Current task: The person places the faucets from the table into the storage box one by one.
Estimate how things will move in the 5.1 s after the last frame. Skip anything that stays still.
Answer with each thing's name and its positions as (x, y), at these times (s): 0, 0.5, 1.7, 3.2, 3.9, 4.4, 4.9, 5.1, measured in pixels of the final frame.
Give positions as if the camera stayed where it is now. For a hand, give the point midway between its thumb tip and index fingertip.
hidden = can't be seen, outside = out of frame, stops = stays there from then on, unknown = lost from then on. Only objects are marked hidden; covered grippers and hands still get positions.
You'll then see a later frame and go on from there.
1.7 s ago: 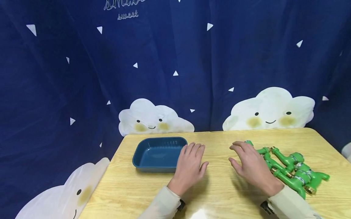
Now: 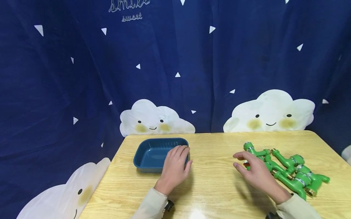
left hand: (192, 154) (185, 152) (157, 145) (142, 147) (142, 147) (142, 146) (142, 148) (144, 148)
right hand: (234, 159) (237, 161) (242, 163) (243, 166) stops

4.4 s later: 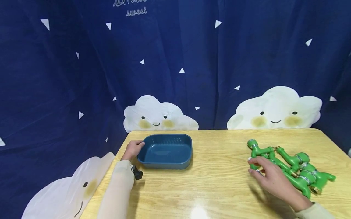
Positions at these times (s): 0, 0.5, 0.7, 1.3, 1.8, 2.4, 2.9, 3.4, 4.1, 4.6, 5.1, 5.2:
blue plastic storage box: (165, 151) (166, 152) (167, 152) (171, 152) (174, 152) (181, 154) (186, 154) (191, 155) (200, 158) (204, 158) (208, 158) (209, 158)
left hand: (145, 142) (146, 144) (147, 144) (150, 145) (154, 145) (160, 146) (165, 146) (169, 148) (175, 150) (178, 151) (180, 151) (182, 151)
right hand: (248, 165) (245, 164) (246, 165) (250, 164) (253, 165) (255, 166) (255, 166) (254, 167) (256, 168) (257, 169) stops

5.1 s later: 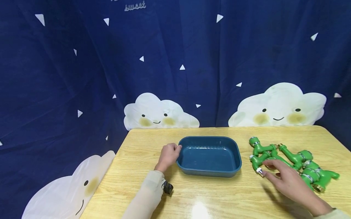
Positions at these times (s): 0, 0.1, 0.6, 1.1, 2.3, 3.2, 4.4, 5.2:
blue plastic storage box: (209, 156) (210, 156) (216, 157) (221, 158) (222, 157) (223, 160) (225, 167) (226, 167)
left hand: (181, 149) (182, 150) (188, 151) (191, 150) (193, 151) (192, 155) (192, 161) (192, 161)
right hand: (262, 167) (262, 167) (263, 167) (266, 167) (268, 165) (268, 163) (271, 160) (277, 157)

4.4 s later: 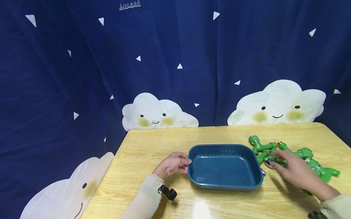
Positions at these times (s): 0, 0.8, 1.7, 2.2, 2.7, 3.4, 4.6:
green faucet: (277, 159) (277, 159) (277, 159) (276, 159) (276, 159) (276, 157) (274, 153)
right hand: (271, 159) (277, 155) (269, 156) (271, 158) (272, 158) (270, 155) (269, 152)

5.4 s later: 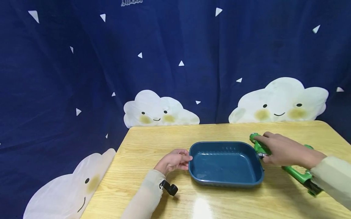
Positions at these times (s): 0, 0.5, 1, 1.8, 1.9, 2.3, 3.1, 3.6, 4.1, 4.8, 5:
green faucet: (264, 150) (250, 153) (233, 156) (230, 159) (230, 159) (228, 158) (227, 159) (227, 160) (227, 161) (230, 160) (230, 160)
right hand: (257, 148) (242, 152) (227, 157) (227, 160) (227, 160) (227, 160) (227, 163) (227, 164) (228, 166) (227, 162) (226, 160)

